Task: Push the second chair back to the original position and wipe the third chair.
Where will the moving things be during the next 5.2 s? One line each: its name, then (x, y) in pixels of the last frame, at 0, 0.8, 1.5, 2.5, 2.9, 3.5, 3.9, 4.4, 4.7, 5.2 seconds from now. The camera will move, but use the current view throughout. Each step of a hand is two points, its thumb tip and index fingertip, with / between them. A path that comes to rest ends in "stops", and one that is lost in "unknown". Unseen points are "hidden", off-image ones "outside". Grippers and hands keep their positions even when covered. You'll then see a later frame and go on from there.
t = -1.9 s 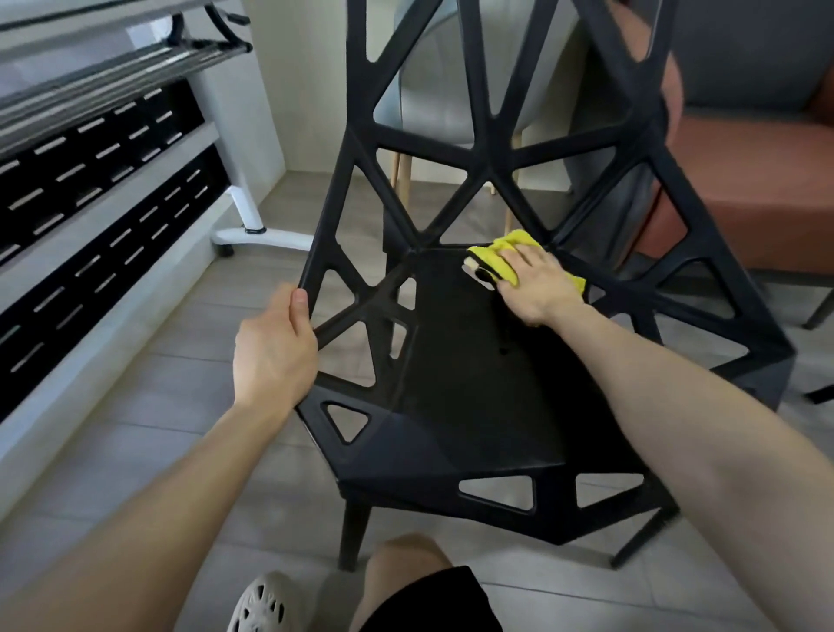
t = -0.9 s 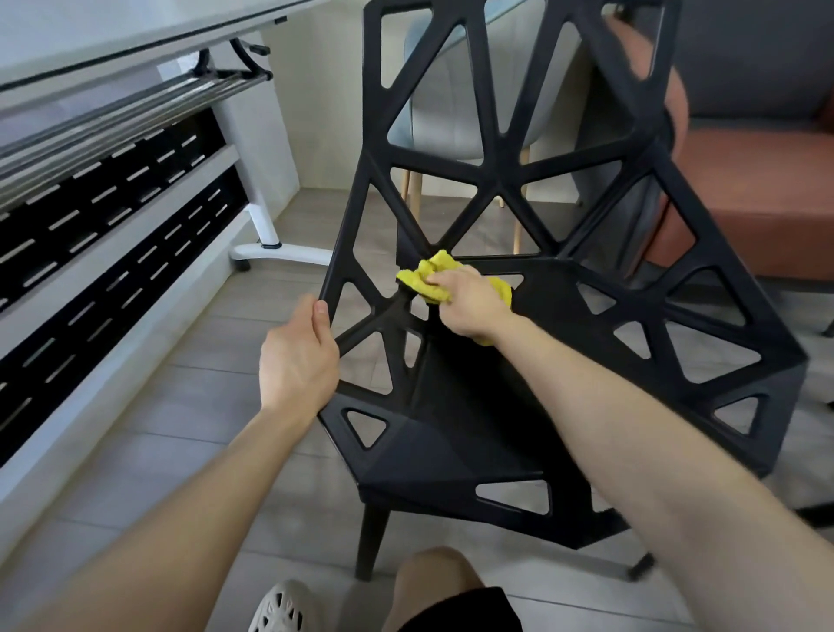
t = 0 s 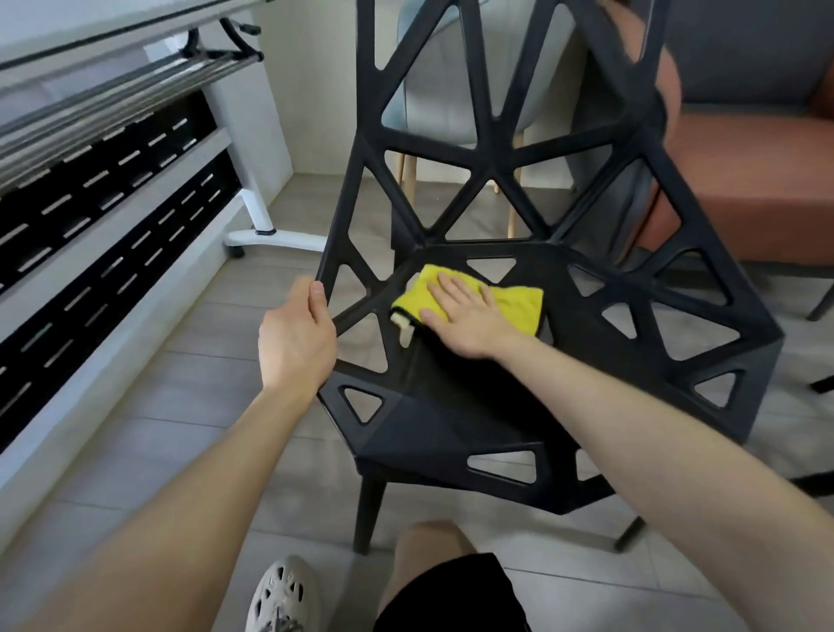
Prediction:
yellow cleaning cloth: (472, 300) (463, 275) (451, 361) (539, 320) (539, 260) (433, 338) (497, 370) (616, 388) (384, 340) (366, 319)
black geometric lattice chair: (508, 306) (512, 307) (503, 289) (488, 280) (483, 280) (486, 281) (487, 283) (489, 287) (502, 287) (503, 285)
left hand: (310, 286)/(317, 311) (309, 284)/(313, 311) (292, 322)/(318, 335) (305, 301)/(316, 316) (303, 301)/(313, 319) (305, 300)/(315, 312) (309, 301)/(320, 314) (312, 298)/(314, 318) (309, 286)/(317, 289) (275, 246)/(317, 281)
right hand: (425, 308)/(435, 281) (433, 277)/(442, 255) (387, 360)/(417, 334) (491, 321)/(533, 298) (483, 264)/(530, 246) (390, 358)/(410, 331) (440, 390)/(464, 351) (556, 398)/(586, 366) (337, 361)/(378, 313) (327, 341)/(367, 299)

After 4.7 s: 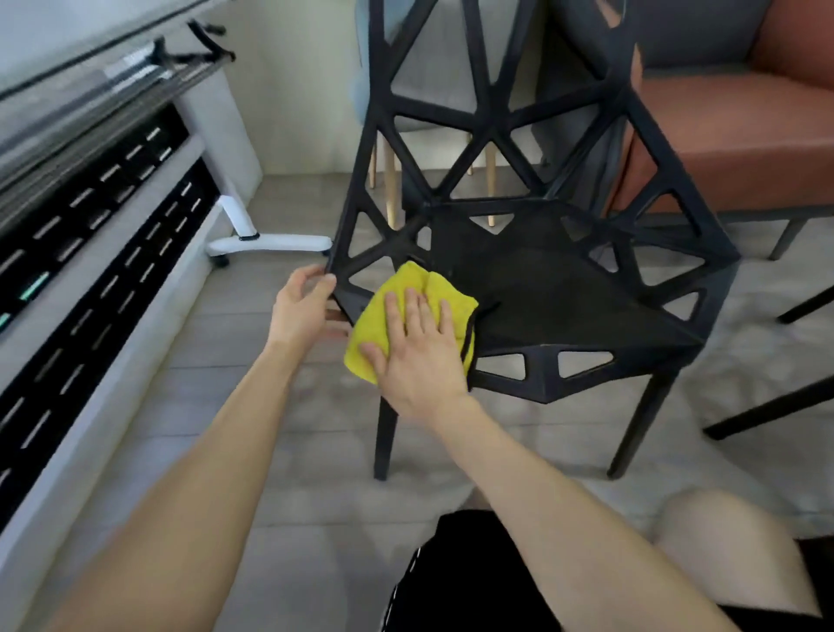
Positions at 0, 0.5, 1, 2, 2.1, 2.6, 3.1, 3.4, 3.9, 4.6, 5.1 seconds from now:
yellow cleaning cloth: (410, 317) (388, 300) (397, 310) (432, 274) (429, 263) (413, 223) (391, 239) (363, 174) (389, 226) (362, 109) (350, 240)
black geometric lattice chair: (511, 254) (513, 252) (514, 244) (516, 241) (516, 240) (513, 230) (511, 238) (511, 233) stops
left hand: (328, 276)/(334, 278) (293, 239)/(334, 271) (298, 223)/(346, 271) (334, 304)/(351, 314) (337, 304)/(349, 316) (339, 304)/(331, 298) (336, 304)/(334, 297) (336, 302)/(338, 302) (336, 302)/(330, 307) stops
right hand: (370, 341)/(400, 292) (355, 324)/(386, 281) (353, 327)/(384, 288) (402, 284)/(415, 265) (408, 266)/(417, 254) (433, 229)/(423, 208) (408, 268)/(382, 250) (383, 211)/(359, 181) (408, 242)/(385, 225) (383, 136)/(370, 108) (376, 257)/(338, 234)

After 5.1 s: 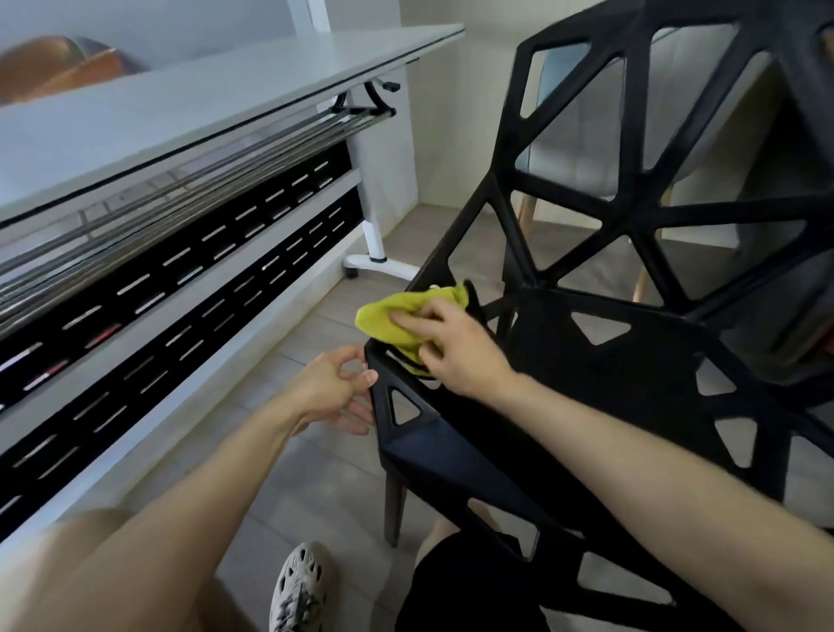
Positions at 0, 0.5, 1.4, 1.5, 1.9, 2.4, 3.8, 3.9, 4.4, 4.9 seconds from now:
yellow cleaning cloth: (407, 319) (402, 297) (476, 316) (510, 308) (482, 313) (512, 337) (518, 273) (518, 303) (438, 403) (393, 336)
black geometric lattice chair: (599, 358) (596, 364) (602, 370) (607, 368) (607, 372) (624, 370) (595, 355) (593, 359) (575, 377) (567, 390)
left hand: (377, 376)/(373, 377) (376, 375)/(374, 386) (379, 373)/(375, 386) (377, 373)/(375, 387) (379, 372)/(374, 388) (378, 372)/(374, 389) (380, 370)/(378, 387) (379, 369)/(375, 386) (388, 365)/(386, 376) (348, 436)/(361, 444)
right hand: (429, 343)/(397, 311) (414, 331)/(391, 302) (503, 327)/(479, 312) (531, 326)/(510, 306) (496, 341)/(474, 313) (537, 357)/(512, 343) (528, 294)/(528, 281) (532, 324)/(531, 311) (462, 427)/(444, 387) (418, 366)/(403, 319)

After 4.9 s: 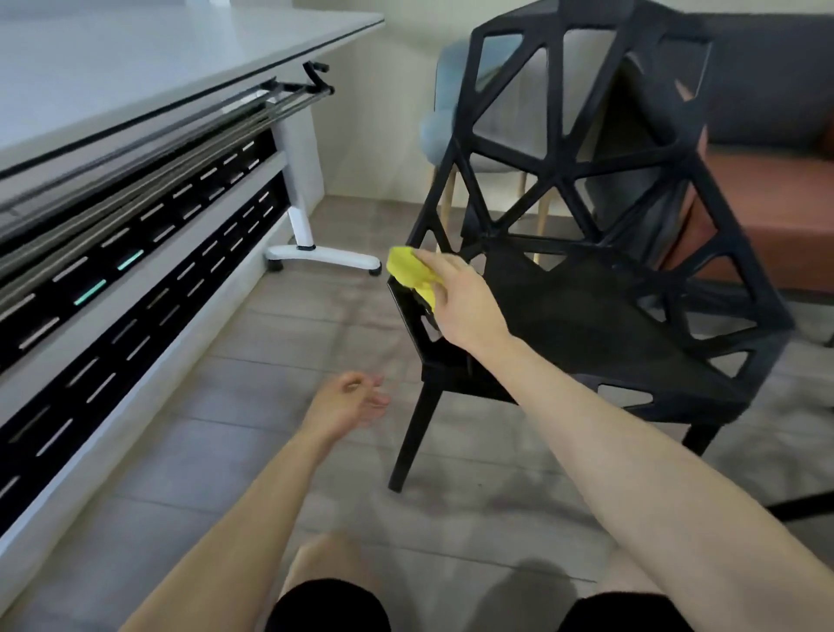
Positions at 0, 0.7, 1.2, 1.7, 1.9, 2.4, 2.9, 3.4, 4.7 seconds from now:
yellow cleaning cloth: (413, 272) (502, 355) (543, 354) (508, 315) (503, 350) (502, 378) (646, 384) (592, 439) (514, 366)
black geometric lattice chair: (567, 280) (567, 280) (561, 291) (556, 289) (555, 292) (553, 298) (559, 294) (537, 327) (540, 322)
left hand: (369, 380)/(379, 388) (360, 370)/(367, 359) (431, 385)/(431, 381) (430, 383)/(429, 381) (430, 383)/(430, 378) (427, 380)/(427, 373) (427, 383)/(422, 370) (384, 436)/(407, 430) (357, 291)/(381, 333)
right hand: (441, 294)/(420, 257) (512, 382)/(492, 351) (512, 357)/(526, 338) (474, 304)/(479, 292) (486, 360)/(483, 337) (478, 402)/(479, 365) (617, 378)/(632, 357) (534, 435)/(561, 391) (467, 377)/(482, 344)

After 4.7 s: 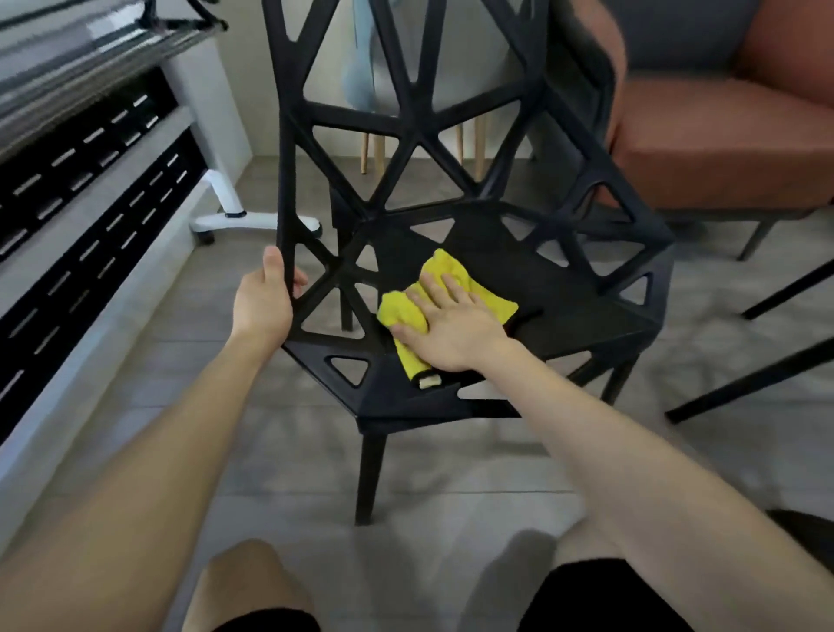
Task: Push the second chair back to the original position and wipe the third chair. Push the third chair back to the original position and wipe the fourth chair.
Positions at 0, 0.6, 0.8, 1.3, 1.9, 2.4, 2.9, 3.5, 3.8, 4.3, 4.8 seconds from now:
yellow cleaning cloth: (440, 306) (479, 269) (470, 341) (638, 576) outside outside hidden hidden hidden hidden hidden
black geometric lattice chair: (456, 258) (448, 257) (456, 254) (484, 330) (515, 210) (474, 270) (493, 396) (542, 474) (591, 454) stops
left hand: (268, 247)/(305, 289) (270, 249)/(305, 286) (268, 270)/(306, 306) (370, 549)/(377, 623) outside (277, 35)/outside (132, 199)/(144, 52) outside/(15, 18) (237, 327)/(177, 19) unknown
right hand: (393, 321)/(410, 289) (429, 283)/(449, 257) (417, 349)/(432, 318) (651, 589)/(583, 517) (780, 193)/(728, 190) (667, 314)/(693, 279) unknown

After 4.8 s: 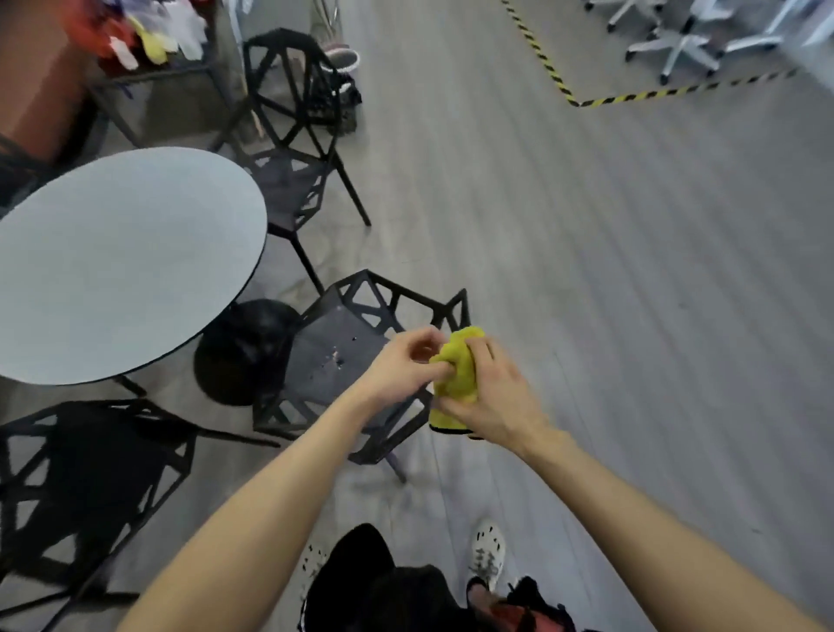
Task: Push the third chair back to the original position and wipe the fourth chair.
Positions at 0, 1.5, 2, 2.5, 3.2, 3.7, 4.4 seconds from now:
yellow cleaning cloth: (456, 375) (415, 151) (338, 188) (342, 202) (387, 295) (395, 378) (382, 486)
black geometric lattice chair: (354, 358) (354, 358) (354, 358) (354, 358) (363, 351) (367, 370) (368, 385)
left hand: (444, 377)/(441, 366) (422, 178)/(408, 181) (351, 201)/(321, 240) (357, 205)/(344, 213) (470, 345)/(480, 359) (489, 406)/(486, 398) (489, 425)/(483, 433)
right hand: (432, 395)/(457, 349) (414, 136)/(412, 131) (332, 168)/(282, 167) (343, 184)/(326, 194) (394, 286)/(374, 303) (392, 377)/(386, 389) (409, 470)/(386, 495)

